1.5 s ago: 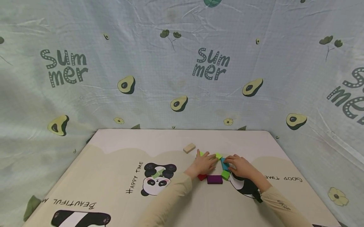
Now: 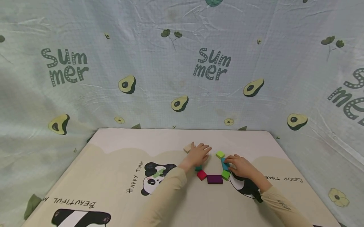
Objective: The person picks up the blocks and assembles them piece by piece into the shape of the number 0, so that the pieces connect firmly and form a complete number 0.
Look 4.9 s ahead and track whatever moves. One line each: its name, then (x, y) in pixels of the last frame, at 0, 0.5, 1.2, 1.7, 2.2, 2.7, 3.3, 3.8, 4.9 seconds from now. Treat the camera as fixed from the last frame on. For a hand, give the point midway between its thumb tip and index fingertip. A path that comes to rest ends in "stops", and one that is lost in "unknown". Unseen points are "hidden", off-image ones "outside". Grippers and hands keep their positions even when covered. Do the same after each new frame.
plain wooden rectangular block: (189, 148) (192, 148) (191, 147) (191, 147) (191, 147) (191, 149) (205, 148) (210, 149) hidden
left hand: (208, 152) (189, 149) (188, 151) (187, 151) (189, 150) (186, 149) (199, 150) (203, 151) (215, 157)

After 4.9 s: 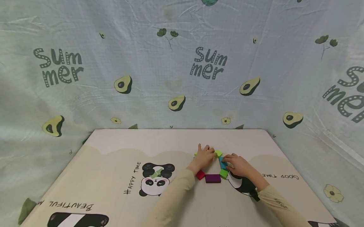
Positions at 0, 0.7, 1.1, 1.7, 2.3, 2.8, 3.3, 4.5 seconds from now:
left hand: (212, 156) (214, 157) (210, 154) (208, 154) (208, 154) (208, 155) (206, 153) (198, 157)

